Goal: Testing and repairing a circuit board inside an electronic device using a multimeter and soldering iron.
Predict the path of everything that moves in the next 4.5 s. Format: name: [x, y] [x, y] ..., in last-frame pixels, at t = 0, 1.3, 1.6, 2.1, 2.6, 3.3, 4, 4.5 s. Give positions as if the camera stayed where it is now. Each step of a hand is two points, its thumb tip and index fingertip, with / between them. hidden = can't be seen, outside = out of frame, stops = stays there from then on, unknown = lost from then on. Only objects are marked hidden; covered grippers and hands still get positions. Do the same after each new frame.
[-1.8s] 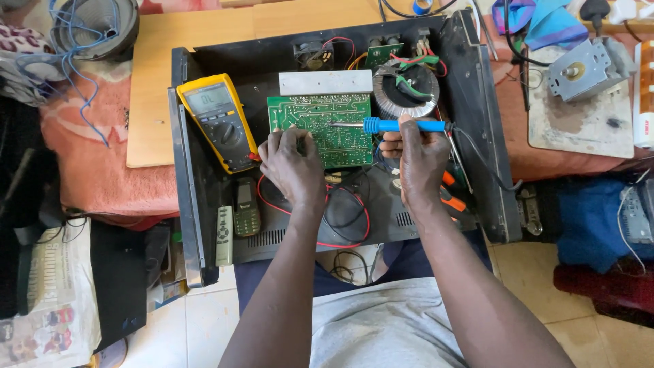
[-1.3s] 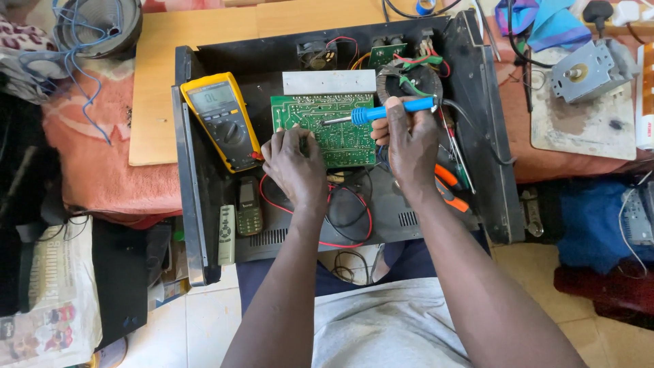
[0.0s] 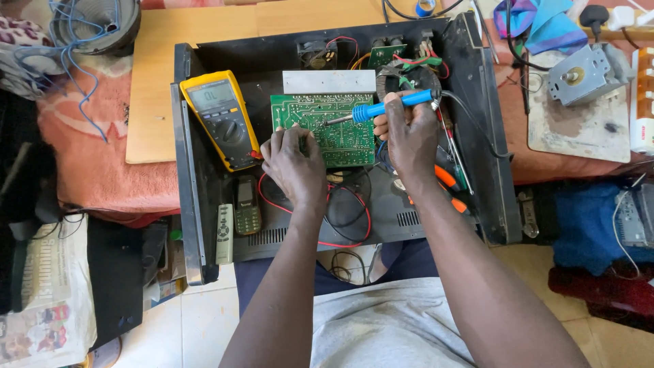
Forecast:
blue soldering iron: [380, 108] [380, 108] [379, 108] [383, 108] [391, 114] [396, 121] [390, 118] [381, 109]
right hand: [393, 97]/[388, 102] [393, 97]/[387, 102] [393, 98]/[387, 103] [397, 97]/[390, 103] [404, 105]/[394, 111] [412, 113]/[403, 116] [406, 112]/[396, 113] [394, 99]/[387, 106]

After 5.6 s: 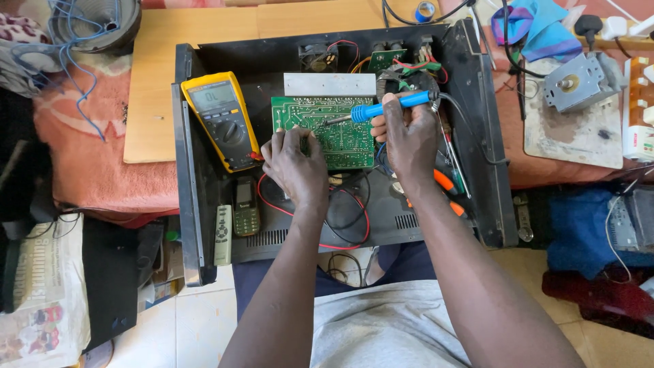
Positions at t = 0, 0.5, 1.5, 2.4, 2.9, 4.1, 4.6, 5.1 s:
blue soldering iron: [378, 109] [381, 109] [384, 111] [405, 116] [433, 98] [445, 53] [453, 55] [453, 55]
left hand: [312, 139]/[310, 139] [312, 139]/[309, 138] [310, 140]/[308, 139] [307, 145]/[307, 142] [307, 146]/[307, 147] [307, 146]/[307, 146] [307, 146]/[308, 147] [315, 158]/[312, 158]
right hand: [392, 99]/[386, 105] [397, 100]/[389, 107] [399, 104]/[390, 109] [423, 107]/[410, 111] [465, 91]/[441, 98] [472, 71]/[466, 66] [449, 98]/[446, 94] [378, 173]/[372, 165]

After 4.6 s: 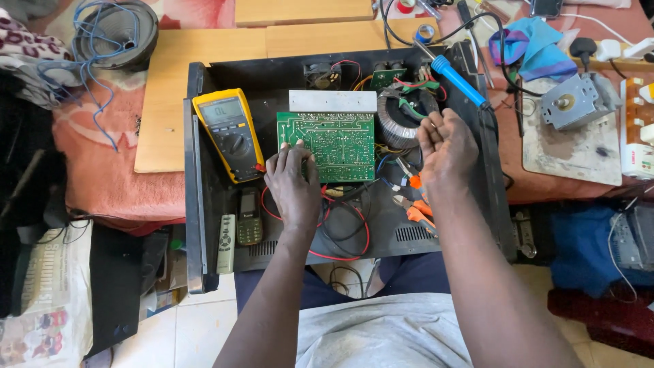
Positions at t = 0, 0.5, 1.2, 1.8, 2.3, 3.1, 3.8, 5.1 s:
red multimeter probe: [323, 191] [323, 191] [323, 191] [323, 191] [323, 191] [315, 197] [297, 192] [317, 207]
black multimeter probe: [353, 192] [353, 192] [353, 192] [353, 192] [365, 201] [369, 197] [336, 163] [357, 204]
left hand: [310, 160]/[311, 160] [317, 171]/[315, 171] [311, 194]/[309, 195] [300, 199]/[301, 197] [305, 199]/[303, 196] [314, 207]/[309, 202] [307, 209]/[305, 185] [325, 191]/[313, 168]
right hand: [448, 115]/[444, 112] [378, 186]/[373, 178] [383, 191]/[375, 180] [356, 202]/[348, 196] [361, 198]/[362, 193] [369, 199]/[365, 194] [331, 178]/[321, 166] [338, 189]/[333, 169]

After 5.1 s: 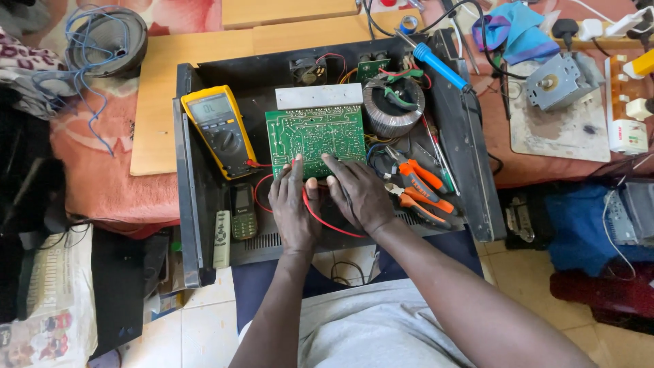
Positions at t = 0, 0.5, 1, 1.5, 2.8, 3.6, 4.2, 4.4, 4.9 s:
red multimeter probe: [305, 194] [304, 159] [302, 156] [304, 154] [305, 155] [304, 154] [300, 147] stops
black multimeter probe: [342, 189] [343, 171] [336, 133] stops
left hand: [313, 180]/[301, 158] [312, 152]/[307, 138] [310, 152]/[304, 141] [309, 154]/[307, 141] [312, 154]/[307, 143] [312, 152]/[307, 141] [310, 144]/[305, 138] [307, 144]/[303, 134] [303, 145]/[302, 133]
right hand: [326, 178]/[321, 159] [334, 171]/[333, 150] [325, 135]/[324, 125] [327, 138]/[324, 129] [325, 133]/[321, 128] stops

